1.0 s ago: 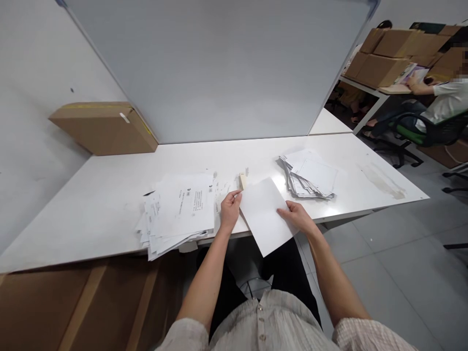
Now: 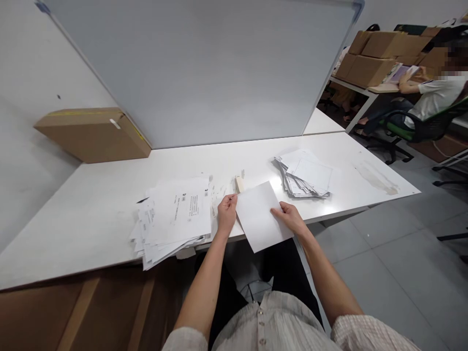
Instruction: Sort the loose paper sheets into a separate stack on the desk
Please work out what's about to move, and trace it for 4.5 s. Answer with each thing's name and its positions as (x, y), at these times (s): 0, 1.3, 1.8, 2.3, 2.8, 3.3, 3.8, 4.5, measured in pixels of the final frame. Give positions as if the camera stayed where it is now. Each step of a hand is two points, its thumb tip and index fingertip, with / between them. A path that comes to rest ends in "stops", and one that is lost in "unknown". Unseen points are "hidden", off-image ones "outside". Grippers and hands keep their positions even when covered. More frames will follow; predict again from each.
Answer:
blank white paper sheet: (263, 215) (264, 218) (273, 222) (270, 215) (268, 217) (211, 204) (181, 209) (181, 209)
right hand: (272, 209)/(275, 213) (274, 211)/(275, 214) (281, 213)/(279, 214) (275, 207)/(275, 209) (276, 207)/(276, 210) (223, 190)/(223, 193) (236, 190)/(236, 187) (300, 175)/(297, 178)

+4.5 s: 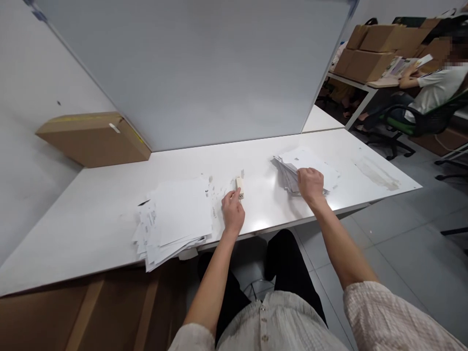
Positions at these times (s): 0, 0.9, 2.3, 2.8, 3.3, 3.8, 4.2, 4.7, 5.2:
white paper sheet: (306, 168) (259, 209) (257, 208) (234, 197) hidden hidden hidden hidden hidden
white paper sheet with punched holes: hidden (305, 169) (302, 160) (261, 208) (259, 210) (265, 216) stops
left hand: (238, 200)/(240, 189) (249, 205)/(250, 200) (245, 199)/(247, 198) (244, 199)/(249, 198) (246, 202)/(250, 198) (244, 200)/(245, 200) (242, 198)/(244, 202) (241, 197)/(243, 206) (241, 198)/(241, 202)
right hand: (299, 173)/(297, 176) (297, 175)/(300, 175) (329, 168)/(325, 170) (277, 199)/(277, 203) (271, 200)/(270, 198) (277, 211)/(277, 210) (277, 212)/(277, 211) (276, 211)/(276, 212) (276, 212)/(278, 207)

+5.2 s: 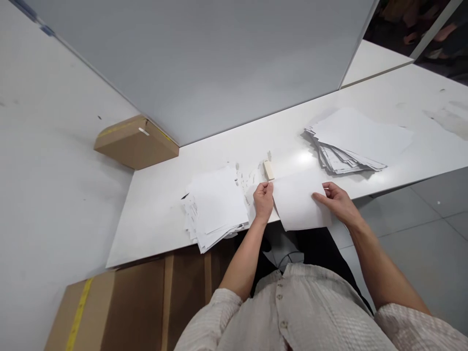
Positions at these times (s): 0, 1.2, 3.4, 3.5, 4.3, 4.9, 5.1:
white paper sheet with punched holes: (300, 200) (303, 207) (220, 202) stops
paper sheet with dark printed block: hidden hidden (354, 137) (357, 136) (356, 136) (336, 187) (322, 227)
left hand: (272, 183)/(273, 186) (262, 185)/(268, 173) stops
right hand: (315, 195)/(315, 189) (303, 189)/(297, 182) unknown

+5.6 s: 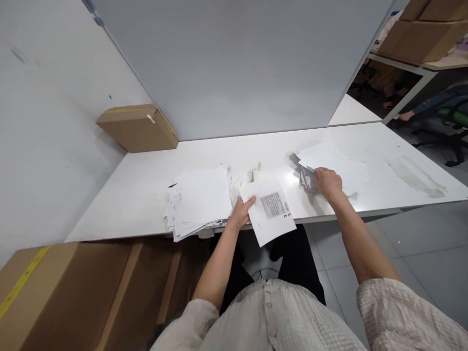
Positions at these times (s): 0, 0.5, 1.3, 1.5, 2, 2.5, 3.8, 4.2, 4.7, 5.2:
paper sheet with dark printed block: (268, 211) (260, 225) hidden hidden hidden hidden hidden hidden hidden hidden
paper sheet with printed rectangular frame: (328, 166) (287, 218) (271, 211) (272, 210) (270, 210) (270, 210) (276, 213) (276, 212) (258, 199) (212, 201)
left hand: (257, 197)/(258, 193) (258, 199)/(260, 196) (256, 197)/(260, 196) (258, 199)/(261, 197) (257, 200)/(261, 196) (258, 200)/(261, 197) (248, 195)/(257, 182) (248, 196)/(257, 184) unknown
right hand: (318, 174)/(314, 174) (297, 183)/(300, 189) (281, 187)/(286, 193) (281, 187)/(289, 194) (280, 188)/(285, 193) (279, 189)/(285, 195) (281, 203)/(278, 195) (279, 203)/(277, 195) (265, 188)/(260, 178) (235, 180)/(234, 171)

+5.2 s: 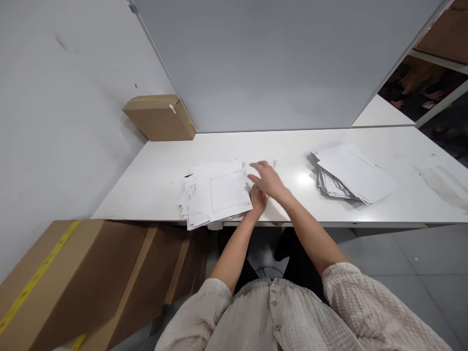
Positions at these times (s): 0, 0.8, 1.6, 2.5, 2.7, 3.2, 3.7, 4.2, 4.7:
paper sheet with printed rectangular frame: (227, 193) (219, 188) stops
paper sheet with small printed heading: (352, 173) (339, 164) (289, 202) (288, 204) (278, 211) (273, 222) hidden hidden hidden
paper sheet with faint gray print: hidden hidden (352, 168) (347, 161) (307, 209) (289, 200) (288, 202) (292, 209) (290, 208)
left hand: (267, 188)/(271, 180) (267, 189)/(267, 181) (276, 195)/(278, 191) (275, 193)/(279, 193) (275, 191)/(279, 194) (268, 185)/(277, 189) (270, 188)/(277, 191) (271, 188)/(275, 191) (260, 188)/(269, 176)
right hand: (250, 175)/(250, 165) (347, 167)/(342, 167) (332, 173)/(336, 170) (383, 167)/(368, 172) (320, 182)/(319, 188) (305, 184)/(305, 188) (301, 184)/(307, 177) (301, 203)/(296, 198) (297, 200)/(295, 195)

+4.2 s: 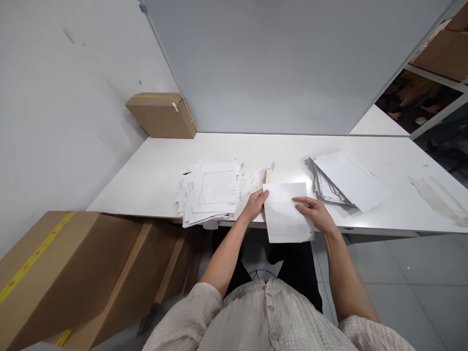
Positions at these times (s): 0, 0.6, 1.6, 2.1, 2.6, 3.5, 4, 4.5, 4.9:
paper sheet with faint gray print: (287, 212) (286, 211) (296, 197) (253, 195) (215, 193) stops
printed form with punched holes: hidden hidden hidden (349, 179) (344, 175) (322, 173) (283, 200) stops
left hand: (268, 191)/(272, 194) (257, 190)/(267, 179) (261, 189)/(269, 181) (264, 188)/(267, 181) (258, 191)/(268, 180) (266, 188)/(268, 179) (270, 191)/(273, 193) stops
right hand: (297, 206)/(292, 201) (293, 203)/(291, 198) (306, 195)/(303, 188) unknown

